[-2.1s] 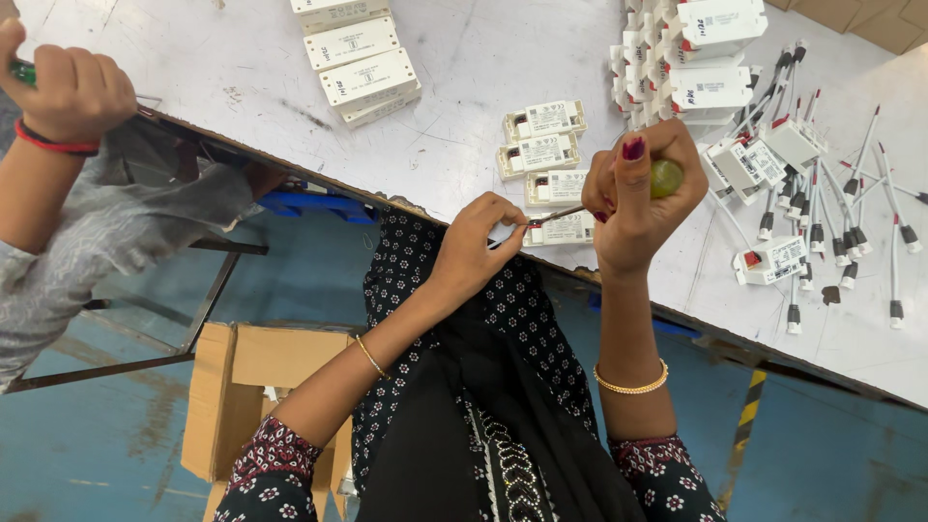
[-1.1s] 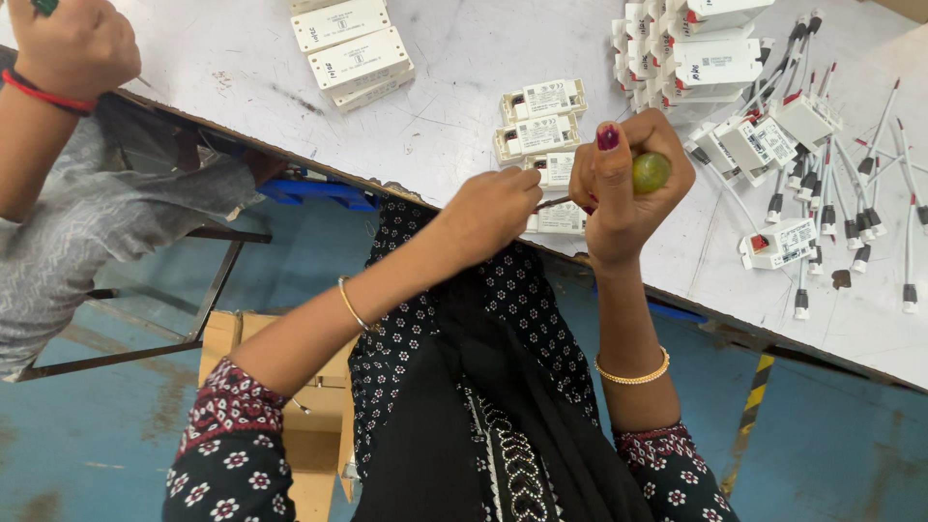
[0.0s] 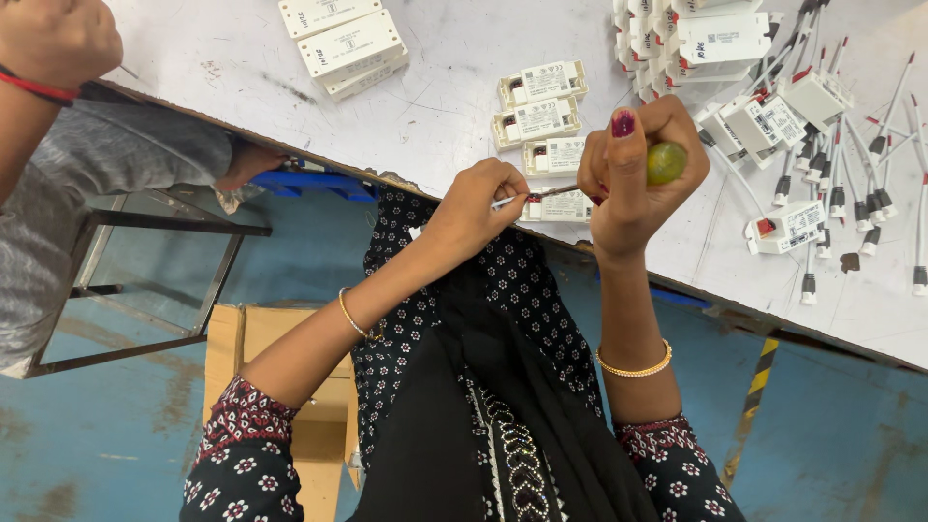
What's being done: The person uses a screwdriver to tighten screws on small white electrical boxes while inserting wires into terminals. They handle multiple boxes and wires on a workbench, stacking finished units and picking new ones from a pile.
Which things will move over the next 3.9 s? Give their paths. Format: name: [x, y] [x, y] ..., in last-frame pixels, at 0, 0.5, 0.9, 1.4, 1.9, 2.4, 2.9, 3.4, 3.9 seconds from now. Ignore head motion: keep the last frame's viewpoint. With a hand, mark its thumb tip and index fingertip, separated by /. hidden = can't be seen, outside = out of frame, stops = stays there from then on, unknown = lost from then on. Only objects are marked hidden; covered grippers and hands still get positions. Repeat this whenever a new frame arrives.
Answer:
green-handled screwdriver: [645, 168] [645, 160] [651, 154] [667, 160] [668, 157] [649, 150] [640, 220] [595, 270] [600, 253]
small white electrical box: [558, 206] [558, 206] [558, 206] [558, 206] [558, 206] [558, 206] [582, 198] [536, 240] [244, 87]
white wire with connector: [471, 213] [458, 214] [464, 233] [469, 223] [461, 216] [469, 221] [468, 223] [408, 279] [231, 140]
left hand: [523, 200]/[519, 195] [530, 200]/[519, 201] [535, 200]/[524, 204] [530, 204]/[525, 198] [534, 202]/[521, 204] [543, 199]/[534, 198] [539, 203]/[534, 196] [483, 258]/[482, 246] [223, 124]/[229, 124]
right hand: [626, 119]/[624, 152] [627, 108]/[626, 146] [633, 105]/[629, 149] [655, 108]/[648, 146] [654, 104]/[647, 142] [631, 108]/[624, 138] [602, 210]/[616, 173] [551, 264]/[551, 206] [555, 240]/[559, 194]

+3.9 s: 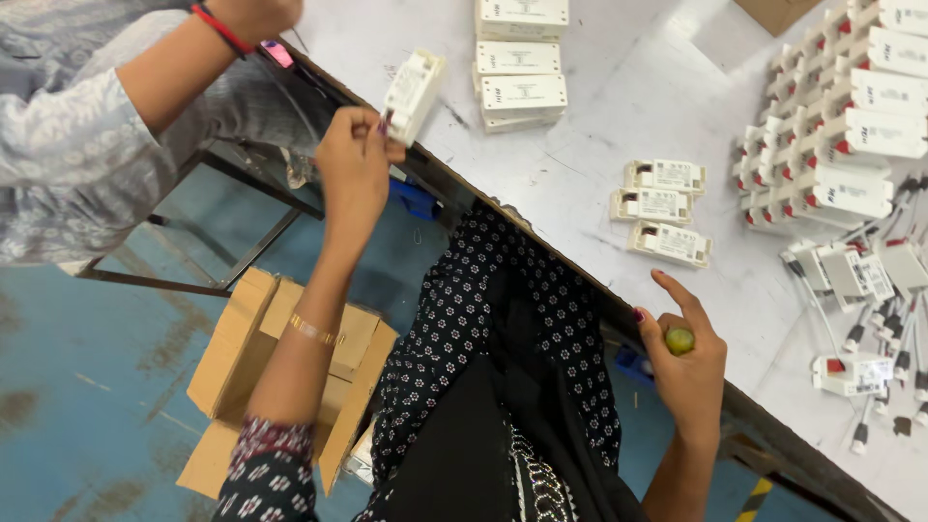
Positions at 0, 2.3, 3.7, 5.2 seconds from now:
green-handled screwdriver: [679, 339] [925, 322] [702, 320] [693, 369]
white wire with connector: hidden hidden [546, 253] [601, 332]
white wire with connector: hidden hidden [696, 263] [735, 252]
left hand: [380, 119]/[384, 121] outside [558, 214]/[575, 202] [615, 335]/[618, 331]
right hand: [637, 314]/[653, 274] [868, 315]/[907, 325] [671, 303]/[658, 293] [643, 342]/[636, 330]

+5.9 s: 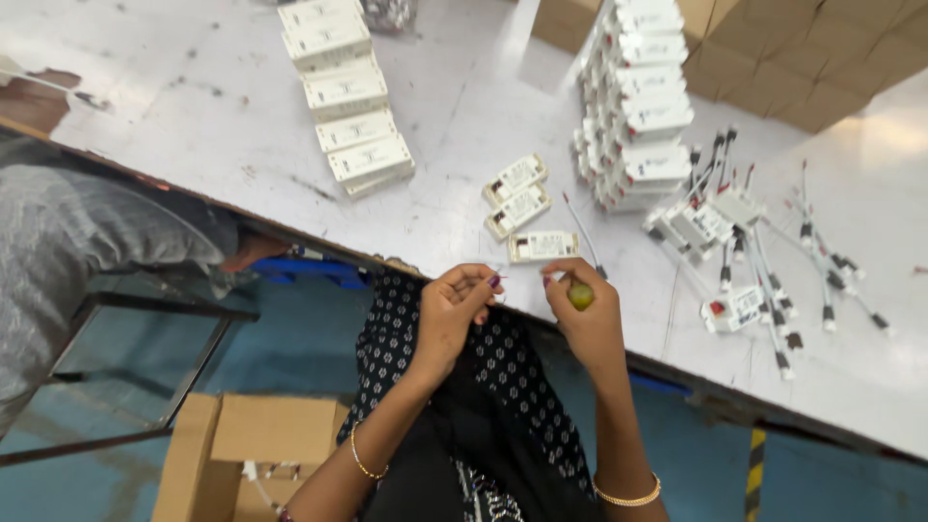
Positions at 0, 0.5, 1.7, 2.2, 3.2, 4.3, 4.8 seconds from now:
green-handled screwdriver: [580, 296] [567, 290] [604, 242] [613, 238] [624, 237] stops
small white electrical box: [544, 246] [535, 267] [541, 272] stops
white wire with connector: [483, 284] [456, 282] [459, 288] [460, 297] [433, 302] [437, 296] [436, 304]
left hand: [492, 283]/[498, 276] [492, 268]/[490, 262] [497, 278]/[494, 272] [506, 279]/[498, 278] stops
right hand: [543, 285]/[543, 269] [534, 286]/[537, 248] [588, 202]/[591, 238] [594, 195]/[601, 233] [611, 193]/[614, 233] stops

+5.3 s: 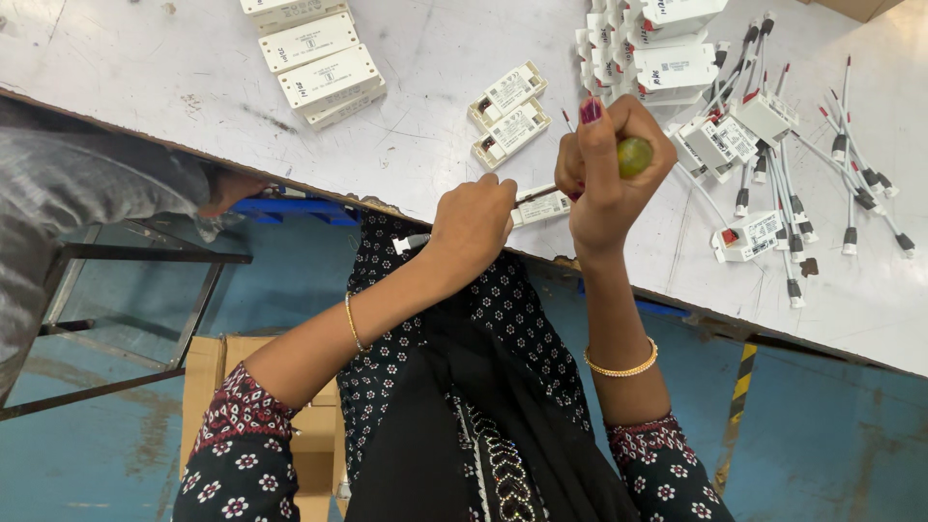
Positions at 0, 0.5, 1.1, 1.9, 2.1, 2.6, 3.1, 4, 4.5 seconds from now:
white wire with connector: [432, 236] [430, 225] [436, 233] [492, 210] [489, 212] [489, 212] [490, 215] [447, 237] [444, 230]
left hand: [505, 213]/[502, 204] [502, 207]/[498, 208] [492, 209]/[488, 206] [501, 214]/[496, 211] [500, 214]/[494, 211] [497, 214]/[491, 208] [496, 218]/[488, 220] [500, 215]/[489, 220] [505, 208]/[492, 209]
right hand: [597, 114]/[602, 162] [606, 107]/[610, 157] [609, 116]/[610, 166] [601, 113]/[603, 162] [597, 113]/[602, 163] [591, 115]/[598, 164] [588, 118]/[595, 167] [573, 119]/[590, 168] [578, 112]/[596, 159]

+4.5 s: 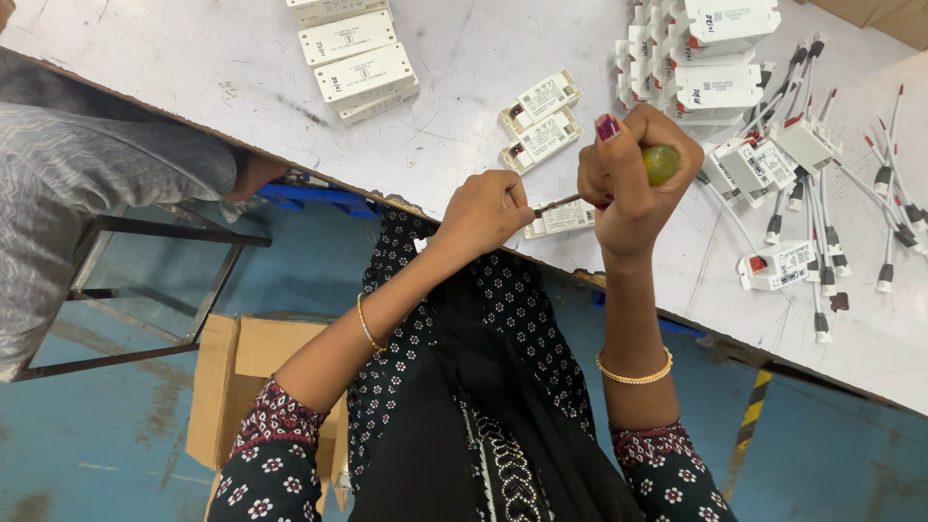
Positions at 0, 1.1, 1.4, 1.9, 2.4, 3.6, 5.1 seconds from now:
green-handled screwdriver: [641, 173] [635, 178] [630, 178] [634, 182] [595, 268] [599, 311] [581, 282]
white wire with connector: [464, 232] [485, 239] [480, 236] [478, 229] [486, 265] [518, 309] [484, 268]
left hand: [527, 215]/[514, 215] [531, 213]/[521, 216] [527, 211]/[520, 213] [518, 206]/[512, 206] [510, 262]/[514, 257] [524, 313]/[527, 317] [518, 260]/[516, 244]
right hand: [614, 127]/[628, 176] [607, 129]/[621, 180] [603, 130]/[614, 183] [608, 133]/[622, 183] [542, 272]/[537, 248] [546, 303]/[539, 298] [540, 256]/[541, 250]

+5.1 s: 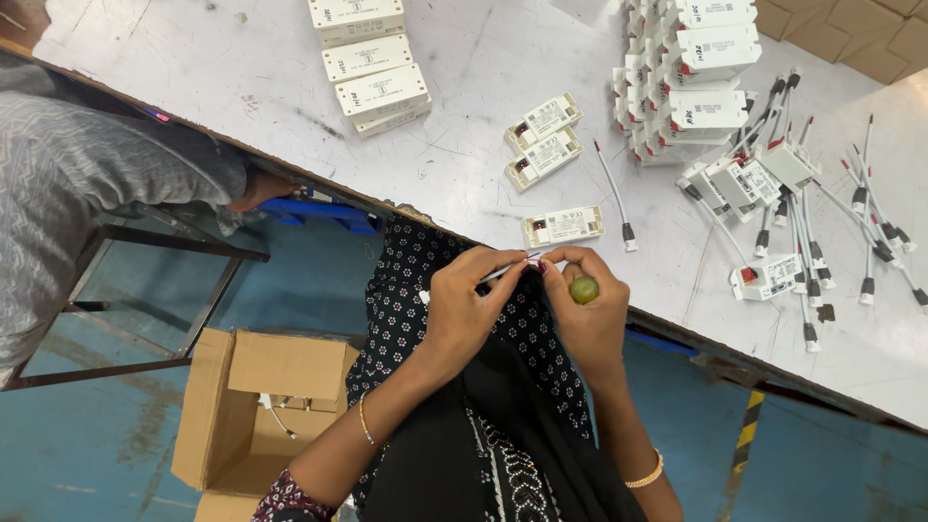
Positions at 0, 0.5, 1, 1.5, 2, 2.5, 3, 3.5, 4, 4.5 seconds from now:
green-handled screwdriver: [583, 290] [602, 231] [595, 245] [596, 251] [597, 254] [599, 255] [606, 264] [612, 271] stops
white wire with connector: [490, 276] [469, 251] [457, 247] [456, 254] [460, 259] [457, 233] [457, 226] [461, 222] [462, 227] [457, 266]
left hand: [523, 268]/[521, 252] [519, 235]/[519, 225] [523, 236]/[520, 227] [523, 243]/[519, 235] [526, 243]/[520, 238] [525, 243]/[522, 230] [520, 249]/[520, 234] [519, 253]/[527, 238] [516, 255]/[523, 241] [530, 247]/[521, 243]
right hand: [544, 265]/[545, 260] [578, 220]/[583, 207] [572, 226]/[580, 214] [574, 230]/[579, 221] [573, 231]/[580, 224] [574, 233]/[580, 226] [578, 242]/[584, 230] stops

